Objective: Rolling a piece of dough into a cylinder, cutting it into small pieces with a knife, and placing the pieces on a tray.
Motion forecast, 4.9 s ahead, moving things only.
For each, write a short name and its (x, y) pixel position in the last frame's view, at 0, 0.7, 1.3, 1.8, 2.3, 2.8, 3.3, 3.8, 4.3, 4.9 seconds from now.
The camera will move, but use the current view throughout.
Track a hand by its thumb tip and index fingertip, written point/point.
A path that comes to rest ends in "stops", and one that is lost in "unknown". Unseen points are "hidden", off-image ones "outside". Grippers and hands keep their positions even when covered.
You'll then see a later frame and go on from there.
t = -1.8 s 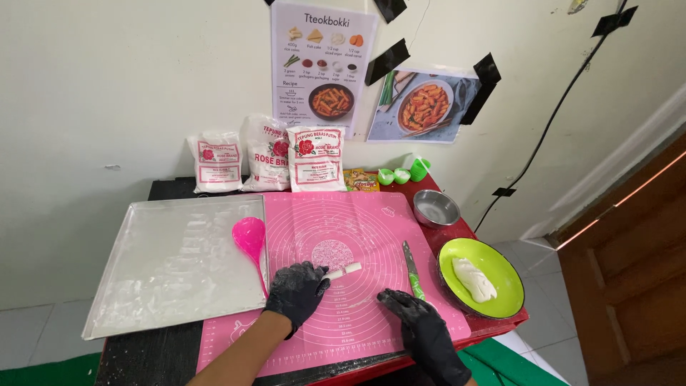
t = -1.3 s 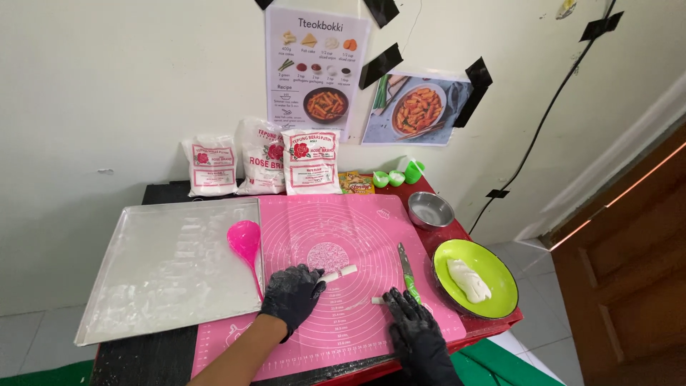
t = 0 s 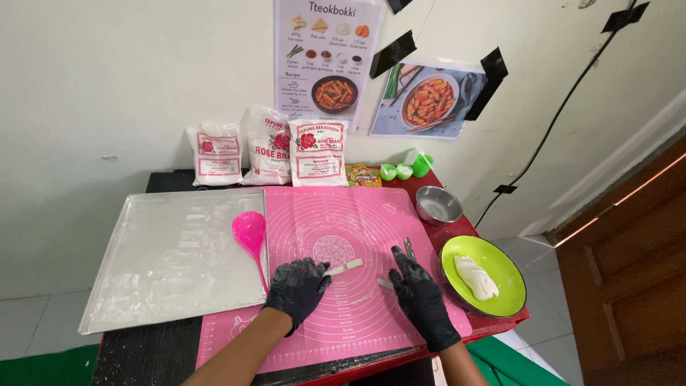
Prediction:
pink plastic spoon: (252, 239) (252, 239) (252, 239) (252, 239) (250, 240) (239, 242) (214, 236) (191, 230) stops
white dough rope: (332, 272) (330, 274) (306, 285) stops
small white dough piece: (386, 284) (384, 281) (383, 266) (251, 278) (267, 244) (272, 241) (257, 265) (246, 288) stops
left hand: (328, 279)/(325, 266) (328, 278)/(325, 267) (277, 231)/(279, 222) (171, 205)/(171, 205) (259, 235)/(239, 217) (261, 260)/(239, 235) (216, 253)/(193, 226) (202, 250)/(182, 230) stops
right hand: (394, 277)/(390, 264) (383, 286)/(378, 274) (392, 256)/(374, 255) (249, 265)/(244, 268) (266, 292)/(254, 261) (277, 301)/(259, 248) (256, 260)/(249, 256) (240, 285)/(240, 287) (245, 290)/(249, 290) (249, 295)/(255, 293)

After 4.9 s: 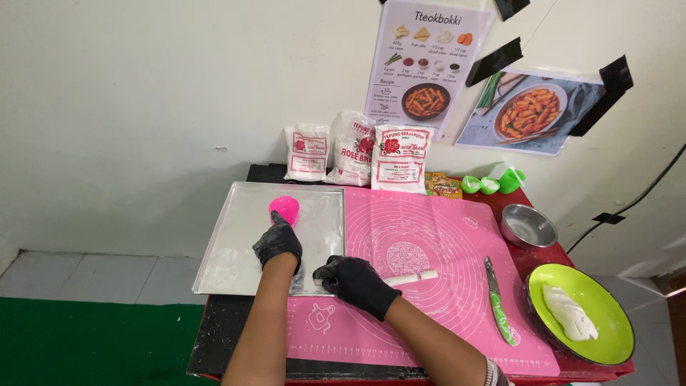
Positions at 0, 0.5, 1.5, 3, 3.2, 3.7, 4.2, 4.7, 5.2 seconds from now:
small white dough piece: (429, 274) (429, 274) hidden (437, 286) (429, 283) (441, 302) (441, 299) hidden hidden
right hand: (325, 284)/(331, 283) (322, 277)/(334, 284) (380, 235)/(372, 226) (458, 293)/(428, 275) (444, 293)/(420, 275) (458, 310)/(437, 300) (463, 314)/(440, 301) (425, 346)/(432, 304) (416, 318)/(425, 282)

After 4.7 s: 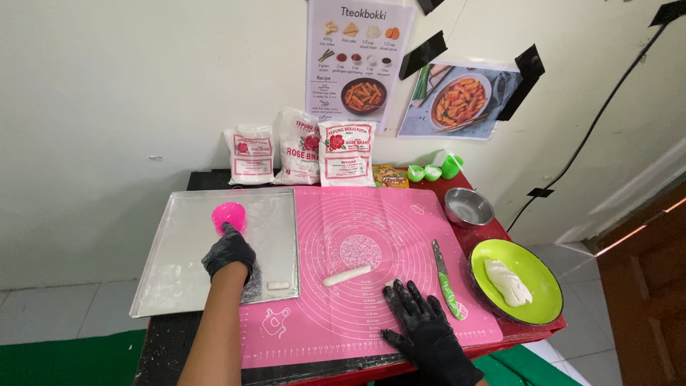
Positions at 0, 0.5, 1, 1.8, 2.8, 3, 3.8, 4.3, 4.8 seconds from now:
right hand: (383, 332)/(387, 291) (373, 306)/(379, 271) (381, 273)/(372, 253) (404, 336)/(409, 293) (379, 319)/(380, 279) (399, 343)/(396, 300) (382, 338)/(386, 296) (371, 302)/(376, 269) (389, 338)/(390, 297)

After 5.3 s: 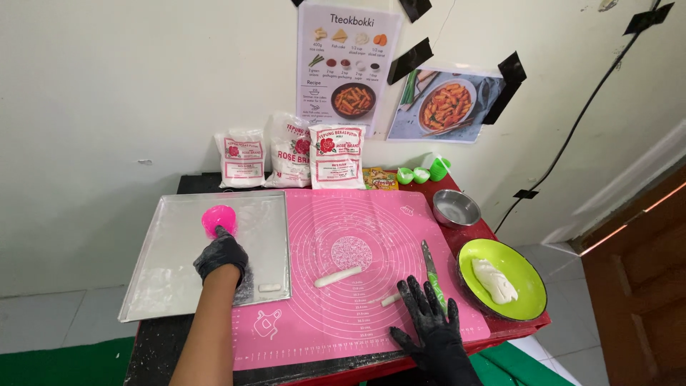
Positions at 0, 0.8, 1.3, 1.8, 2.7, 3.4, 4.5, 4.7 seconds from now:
pink plastic spoon: (220, 226) (219, 227) (219, 226) (244, 211) (229, 209) (314, 230) stops
green-handled knife: (432, 276) (432, 276) (432, 276) (432, 276) (430, 272) (367, 292) (357, 293) (357, 294)
left hand: (235, 251)/(214, 227) (234, 251)/(214, 227) (235, 249)/(215, 226) (251, 229)/(239, 216) (231, 231)/(221, 214) (298, 254)/(303, 230) (298, 252)/(302, 229) (299, 252)/(304, 223)
right hand: (390, 332)/(402, 286) (399, 304)/(395, 280) (393, 314)/(399, 279) (400, 297)/(409, 264) (430, 285)/(434, 284) (368, 317)/(369, 294) (362, 320)/(363, 297) (360, 319)/(360, 296)

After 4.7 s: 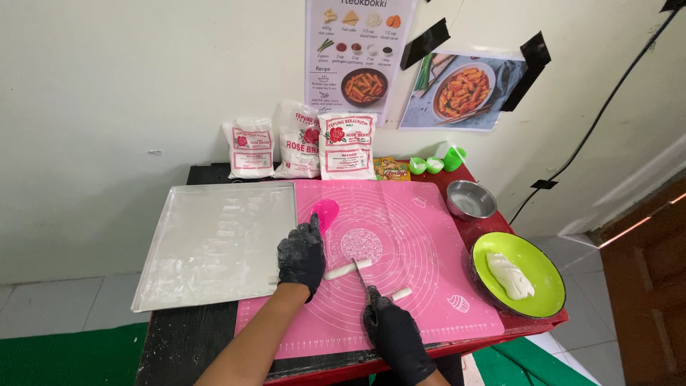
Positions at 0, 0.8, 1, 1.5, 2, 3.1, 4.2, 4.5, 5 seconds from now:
green-handled knife: (367, 289) (411, 272) (426, 276) (439, 269) (411, 277) (381, 290) (354, 294) stops
small white dough piece: (364, 263) (393, 254) (399, 252) (416, 247) hidden (374, 257) stops
left hand: (308, 243)/(313, 214) (310, 241)/(316, 211) (311, 238)/(316, 211) (316, 237)/(317, 212) (315, 239)/(321, 214) (319, 239)/(325, 213) (318, 226)/(312, 237) (305, 217)/(299, 228) (308, 218)/(301, 227)
right hand: (370, 310)/(371, 288) (416, 287)/(414, 275) (431, 281)/(426, 275) (441, 281)/(442, 269) (417, 287)/(415, 276) (385, 305)/(387, 288) (363, 321)/(364, 290) (362, 320)/(364, 289) (360, 316)/(363, 283)

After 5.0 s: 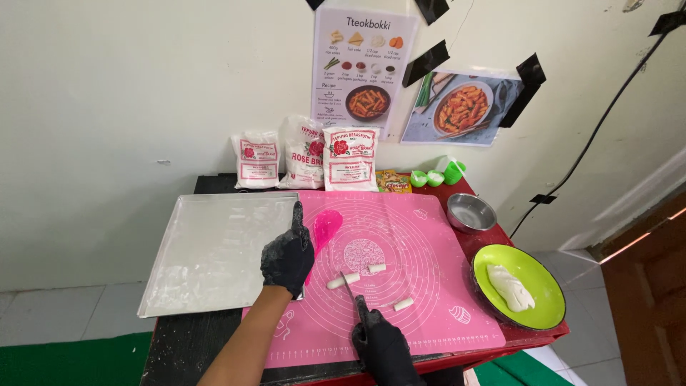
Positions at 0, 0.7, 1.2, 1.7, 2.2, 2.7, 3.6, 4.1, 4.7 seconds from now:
green-handled knife: (355, 302) (405, 291) (436, 268) (421, 266) (416, 270) stops
small white dough piece: (403, 305) (403, 305) (403, 305) (403, 305) (397, 303) (400, 301) (398, 283) (296, 270) (285, 275)
small white dough piece: (353, 278) (388, 273) stops
left hand: (312, 228)/(305, 237) (306, 235)/(302, 206) (308, 236)/(305, 208) (304, 232)/(298, 203) (262, 218)/(271, 215) (196, 214)/(179, 192) (204, 213)/(188, 191) (208, 206)/(217, 202) (212, 203)/(212, 206)
right hand: (362, 327)/(365, 293) (407, 316)/(409, 286) (436, 283)/(436, 260) (423, 281)/(423, 264) (397, 312)/(388, 296) (395, 308)/(390, 297) (399, 278)/(395, 285) (291, 268)/(291, 258) (279, 271)/(281, 267)

